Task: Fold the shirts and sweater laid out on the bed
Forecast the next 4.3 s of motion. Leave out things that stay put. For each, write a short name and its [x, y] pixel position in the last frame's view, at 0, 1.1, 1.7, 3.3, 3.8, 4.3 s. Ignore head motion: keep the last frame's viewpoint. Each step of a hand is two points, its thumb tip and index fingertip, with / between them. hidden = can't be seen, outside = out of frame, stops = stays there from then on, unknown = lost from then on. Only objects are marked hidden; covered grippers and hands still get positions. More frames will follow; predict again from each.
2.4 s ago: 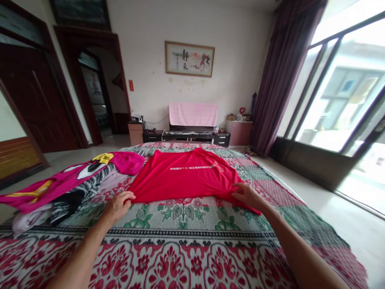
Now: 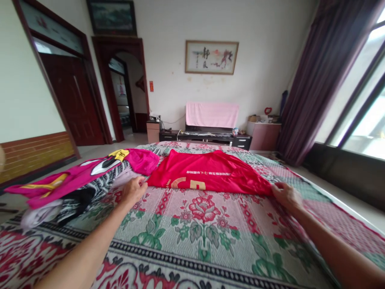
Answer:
red T-shirt with printed lettering: [206, 173] [203, 172] [206, 177] [209, 196] stops
left hand: [146, 182]/[144, 180] [147, 182]/[150, 181] [142, 183]/[146, 183] [139, 190]/[131, 198] [152, 195]/[152, 189] [151, 195]/[151, 189]
right hand: [272, 185]/[274, 186] [271, 187]/[271, 189] [293, 191]/[289, 190] unknown

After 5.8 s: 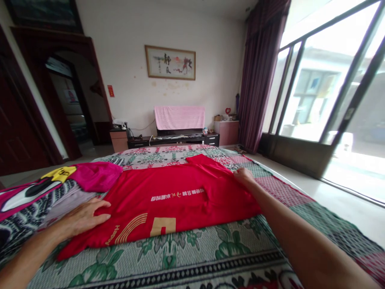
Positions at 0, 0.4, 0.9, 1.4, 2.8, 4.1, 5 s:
left hand: [107, 214]/[108, 206] [106, 214]/[108, 206] [107, 214]/[109, 206] [96, 208]/[101, 206] [93, 214]/[95, 215] [73, 250]/[62, 251] [72, 226]/[82, 219]
right hand: [234, 171]/[235, 176] [234, 172]/[235, 175] [224, 170]/[223, 170] [214, 174]/[212, 172] [209, 198]/[210, 200] [198, 202]/[195, 203] [198, 201]/[196, 203]

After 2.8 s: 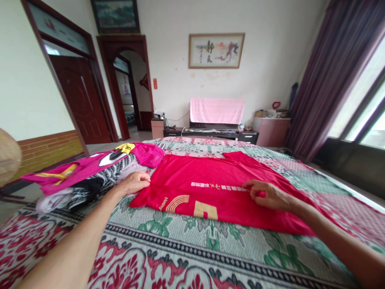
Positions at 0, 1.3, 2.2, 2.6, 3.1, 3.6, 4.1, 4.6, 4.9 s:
left hand: [148, 184]/[148, 185] [138, 206]/[131, 204] [137, 188]/[141, 185] [154, 196]/[154, 184] [150, 197]/[154, 187] stops
right hand: [254, 199]/[255, 201] [241, 200]/[237, 200] [241, 199]/[238, 200] [256, 176]/[250, 176] [275, 181]/[265, 178] [256, 188]/[247, 185] [259, 179]/[254, 177] [258, 182]/[253, 176] [249, 184]/[245, 179]

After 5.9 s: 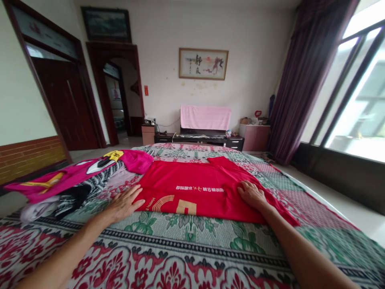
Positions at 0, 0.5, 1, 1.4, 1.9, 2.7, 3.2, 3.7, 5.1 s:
red T-shirt with printed lettering: [198, 189] [198, 189] [196, 189] [196, 187] [197, 184] [195, 185] [192, 193] [195, 202] [196, 206]
left hand: [140, 200]/[141, 190] [140, 200]/[141, 189] [132, 207]/[138, 207] [137, 198]/[139, 200] [144, 199]/[145, 196] [134, 193]/[139, 194] [121, 205]/[124, 207] [127, 208]/[121, 214] [141, 200]/[143, 191]
right hand: [239, 187]/[239, 184] [241, 187]/[239, 187] [255, 219]/[246, 215] [251, 213]/[246, 212] [245, 206]/[244, 206] [260, 207]/[253, 208] [267, 221]/[267, 224] [263, 224]/[270, 230] [253, 203]/[250, 200]

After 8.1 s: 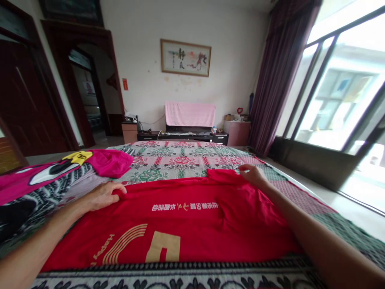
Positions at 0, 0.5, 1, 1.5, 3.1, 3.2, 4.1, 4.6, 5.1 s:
left hand: [116, 196]/[124, 194] [117, 198]/[124, 194] [119, 197]/[124, 196] [110, 184]/[118, 180] [112, 182]/[110, 185] [112, 182]/[111, 183] [103, 198]/[95, 200] [106, 196]/[108, 196] [106, 189]/[91, 196]
right hand: [241, 171]/[238, 170] [220, 172]/[216, 169] [239, 168]/[231, 166] [248, 186]/[245, 191] [208, 196]/[202, 195] [208, 196]/[202, 195] [208, 194]/[202, 196] [209, 194]/[203, 198] [203, 193]/[203, 198]

